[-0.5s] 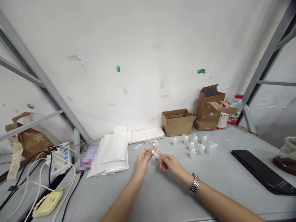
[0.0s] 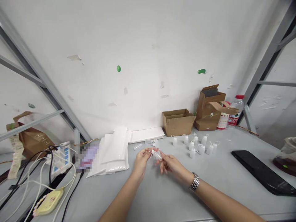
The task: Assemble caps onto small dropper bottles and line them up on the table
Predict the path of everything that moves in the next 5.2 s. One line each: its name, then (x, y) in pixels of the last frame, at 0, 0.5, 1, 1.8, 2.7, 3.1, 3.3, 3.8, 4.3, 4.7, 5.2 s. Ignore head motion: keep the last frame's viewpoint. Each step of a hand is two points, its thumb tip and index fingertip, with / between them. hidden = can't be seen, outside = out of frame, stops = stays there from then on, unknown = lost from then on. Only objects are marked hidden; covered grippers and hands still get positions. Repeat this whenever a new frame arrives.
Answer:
left hand: (152, 149)/(154, 150) (153, 149)/(156, 149) (152, 149)/(157, 147) (150, 147)/(157, 147) (151, 149)/(155, 144) (152, 150)/(158, 148) (154, 151)/(158, 147) (151, 148)/(159, 145) (156, 153)/(158, 146) (150, 147)/(157, 143) (155, 152)/(157, 144)
right hand: (160, 152)/(157, 163) (160, 159)/(158, 157) (160, 160)/(157, 158) (160, 160)/(156, 157) (159, 162)/(155, 156) (158, 162)/(155, 159) (159, 161)/(155, 158) (159, 160)/(157, 161) (158, 161)/(158, 164) stops

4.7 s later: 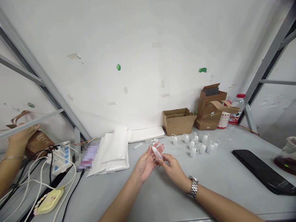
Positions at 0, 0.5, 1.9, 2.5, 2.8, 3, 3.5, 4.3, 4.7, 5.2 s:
white nozzle cap: (154, 149) (153, 150) (153, 151) (152, 151) (153, 150) (153, 152) (156, 145) (152, 153) stops
left hand: (151, 146)/(158, 142) (156, 151)/(157, 144) (152, 148)/(154, 147) (157, 151)/(159, 148) (157, 152)/(157, 145) (153, 149)/(156, 148) (152, 147)/(157, 145) (145, 146)/(146, 144) (146, 147)/(147, 146) (147, 147)/(148, 147)
right hand: (158, 158)/(156, 162) (158, 159)/(157, 163) (157, 156)/(157, 156) (159, 159)/(159, 158) (159, 157)/(159, 157) (159, 159)/(159, 158) (163, 151)/(162, 154) (161, 158)/(159, 156) (160, 159)/(159, 157) (160, 160)/(158, 158)

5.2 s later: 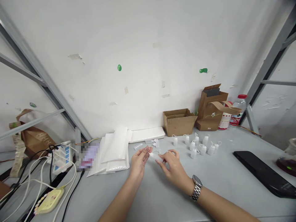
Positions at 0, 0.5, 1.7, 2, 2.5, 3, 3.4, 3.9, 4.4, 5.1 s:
small translucent dropper bottle: (157, 158) (157, 159) (182, 146) (183, 149) stops
white nozzle cap: (151, 155) (152, 156) (182, 140) (183, 144) stops
small translucent dropper bottle: (138, 146) (138, 146) (138, 146) (138, 146) (147, 147) (156, 148) (167, 147) (165, 153) (163, 151) (157, 157)
small tip cap with tether ring: hidden hidden (158, 156) (158, 156) (158, 156) (158, 156) (158, 156) (155, 155) (154, 154) (154, 150)
left hand: (147, 147)/(148, 148) (150, 149)/(150, 150) (151, 150)/(150, 146) (149, 151)/(150, 146) (139, 150)/(141, 145) (156, 153)/(155, 147) (160, 159)/(158, 153) (153, 156)/(156, 156) (152, 154)/(152, 155) (153, 150)/(154, 150)
right hand: (160, 161)/(159, 159) (159, 162)/(159, 162) (180, 141)/(182, 142) (180, 142)/(182, 148) (181, 139)/(184, 143) (159, 147)/(158, 144) (169, 142)/(169, 146) (166, 147)/(164, 148) (160, 154)/(160, 154) (156, 161)/(155, 161)

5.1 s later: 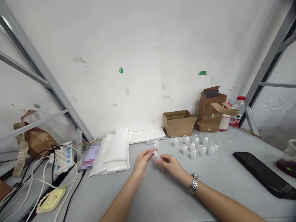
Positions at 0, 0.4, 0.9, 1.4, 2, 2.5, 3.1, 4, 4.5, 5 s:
left hand: (154, 150)/(155, 150) (154, 150)/(156, 150) (156, 151)/(159, 151) (155, 150)/(159, 149) (156, 151)/(159, 149) (157, 151)/(161, 152) (154, 148)/(158, 148) (153, 148)/(160, 148) (156, 151)/(161, 151) (153, 147)/(159, 148)
right hand: (156, 161)/(155, 161) (157, 160)/(156, 160) (158, 159)/(157, 163) (159, 156)/(157, 157) (158, 158)/(159, 157) (160, 156)/(159, 165) (160, 157)/(155, 162) (161, 156)/(157, 163) (158, 157)/(158, 162) (160, 155)/(157, 162)

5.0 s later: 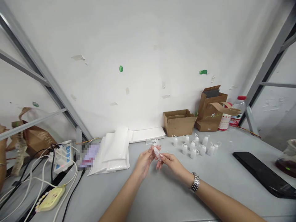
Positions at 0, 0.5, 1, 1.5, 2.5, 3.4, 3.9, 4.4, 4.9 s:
small translucent dropper bottle: (157, 154) (160, 154) (158, 154) (167, 144) (159, 154) stops
small tip cap with tether ring: (153, 147) (156, 148) (155, 149) (165, 140) (155, 150) (158, 153) stops
white nozzle cap: (154, 144) (154, 144) (154, 144) (153, 143) (153, 150) stops
left hand: (153, 146)/(159, 147) (156, 149)/(162, 152) (153, 147)/(157, 147) (153, 144)/(154, 141) (156, 152)/(154, 148) (154, 150)/(153, 147) (154, 150)/(153, 147) (154, 150)/(152, 145) (153, 149)/(152, 145)
right hand: (160, 154)/(157, 161) (162, 153)/(158, 161) (159, 155)/(157, 159) (168, 144)/(165, 149) (159, 157)/(159, 157) (162, 156)/(160, 154) (161, 154)/(160, 157) (161, 156)/(160, 156) (161, 157)/(159, 155)

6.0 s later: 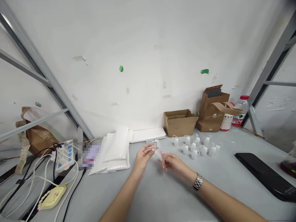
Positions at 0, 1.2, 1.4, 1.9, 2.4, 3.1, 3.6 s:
small translucent dropper bottle: (160, 156) (160, 156) (159, 155) (161, 149) (157, 157) stops
small tip cap with tether ring: (157, 152) (157, 152) (156, 152) (156, 145) (148, 150) stops
left hand: (155, 150)/(153, 144) (158, 153)/(159, 151) (155, 152)/(156, 154) (154, 150)/(155, 152) (146, 146)/(146, 145) (149, 146)/(150, 146) (149, 148)/(150, 147)
right hand: (162, 152)/(160, 162) (162, 155)/(161, 161) (162, 153)/(161, 160) (164, 150)/(164, 154) (159, 158)/(161, 162) stops

